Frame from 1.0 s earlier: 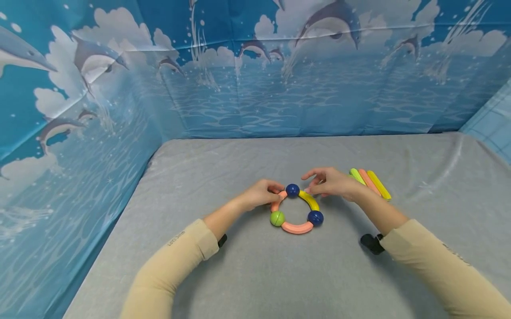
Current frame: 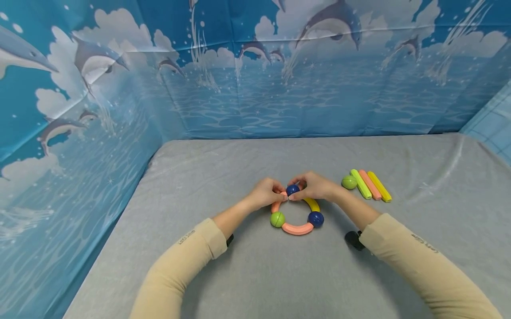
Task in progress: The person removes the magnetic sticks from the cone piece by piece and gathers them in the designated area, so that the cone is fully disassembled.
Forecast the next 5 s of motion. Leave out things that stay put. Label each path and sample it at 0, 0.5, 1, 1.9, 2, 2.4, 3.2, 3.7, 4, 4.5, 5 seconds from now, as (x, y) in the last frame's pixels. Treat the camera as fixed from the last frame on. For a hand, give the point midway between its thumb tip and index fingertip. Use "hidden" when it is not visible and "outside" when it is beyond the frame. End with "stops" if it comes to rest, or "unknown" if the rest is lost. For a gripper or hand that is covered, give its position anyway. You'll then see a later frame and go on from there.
dark blue magnetic ball: (292, 191) (292, 192) (291, 197) (305, 197) (308, 197) (319, 204) (328, 213) stops
dark blue magnetic ball: (315, 219) (315, 224) (313, 231) (308, 236) (305, 235) (298, 235) stops
curved yellow magnetic stick: (311, 202) (311, 205) (311, 211) (317, 216) (318, 217) (317, 226) (317, 231) stops
curved pink magnetic stick: (297, 230) (296, 235) (294, 242) (287, 245) (284, 245) (278, 246) stops
green magnetic ball: (277, 219) (276, 223) (274, 229) (268, 231) (265, 231) (258, 234) (256, 237) stops
curved pink magnetic stick: (277, 202) (276, 206) (274, 211) (259, 214) (256, 215) (243, 224) (237, 233) (239, 235) (234, 228) stops
left hand: (295, 197) (294, 199) (292, 204) (274, 203) (269, 205) (251, 212) (242, 223) (244, 222) (248, 218) (285, 208) (320, 223)
right hand: (297, 193) (297, 195) (295, 200) (307, 198) (310, 198) (321, 204) (331, 214) stops

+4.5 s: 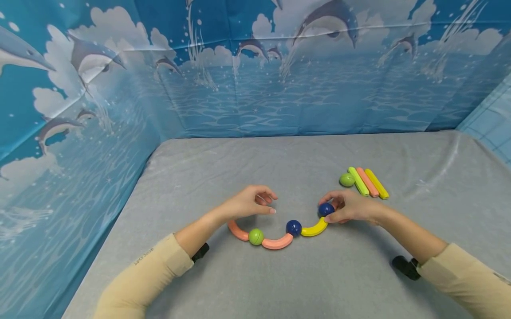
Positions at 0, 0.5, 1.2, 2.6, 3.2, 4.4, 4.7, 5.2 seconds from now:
dark blue magnetic ball: (326, 210) (326, 211) (326, 209) (355, 188) (354, 187) stops
left hand: (283, 206) (319, 220) (324, 226) (325, 227) (325, 227) (325, 227) (324, 226) (311, 224)
right hand: (330, 213) (330, 213) (330, 214) (358, 190) stops

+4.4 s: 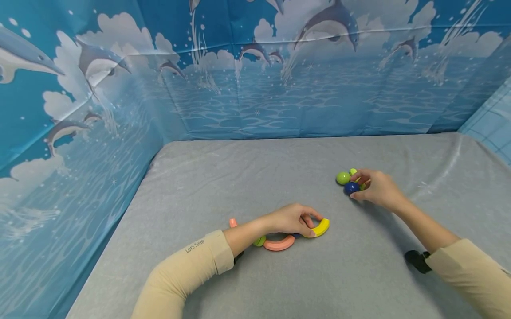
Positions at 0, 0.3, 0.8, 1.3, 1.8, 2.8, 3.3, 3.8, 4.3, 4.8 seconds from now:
curved yellow magnetic stick: (319, 229) (319, 230) (318, 231) (318, 231) (318, 231) (316, 234) (318, 239) (324, 231) (324, 210) (323, 187)
left hand: (326, 228) (326, 228) (312, 225) (309, 230) stops
right hand: (358, 189) (359, 188) (360, 189) (339, 209) (321, 223) (317, 235) (316, 238) (323, 224) (326, 202) (325, 178)

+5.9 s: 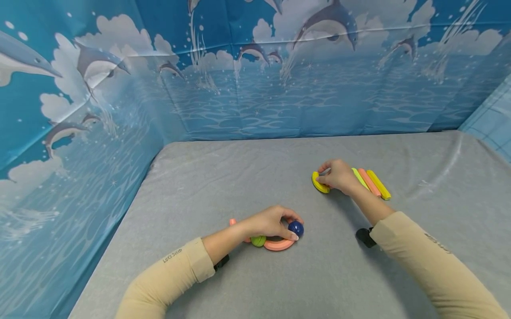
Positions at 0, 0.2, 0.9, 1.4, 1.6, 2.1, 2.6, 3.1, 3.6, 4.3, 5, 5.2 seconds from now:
dark blue magnetic ball: (295, 229) (295, 229) (296, 229) (296, 229) (296, 229) (296, 229) (295, 228) (296, 229) (296, 228) (307, 217) (332, 207) (341, 206)
left hand: (308, 232) (309, 232) (308, 231) (294, 231) (290, 237) (288, 242) stops
right hand: (327, 177) (327, 177) (330, 177) (324, 191) (318, 200) (306, 222) (299, 230) (299, 234) (299, 234) (309, 222) (335, 209) (345, 207)

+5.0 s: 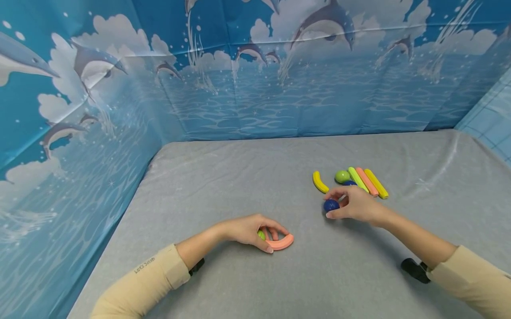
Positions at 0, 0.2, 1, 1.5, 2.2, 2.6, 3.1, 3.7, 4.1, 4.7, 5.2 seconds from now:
dark blue magnetic ball: (331, 206) (340, 205) (355, 201) stops
right hand: (334, 208) (343, 206) (359, 201) (360, 200) (361, 198) (362, 192) (342, 191) (297, 222) (283, 236) (281, 247) (280, 249)

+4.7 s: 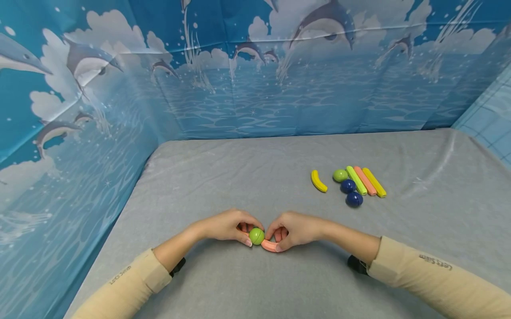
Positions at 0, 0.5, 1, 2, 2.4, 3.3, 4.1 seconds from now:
curved pink magnetic stick: (276, 247) (277, 248) (277, 249) (280, 244) (286, 231) (307, 195) (309, 193)
right hand: (279, 247) (278, 249) (279, 249) (285, 245) (291, 229) (314, 190) (317, 186)

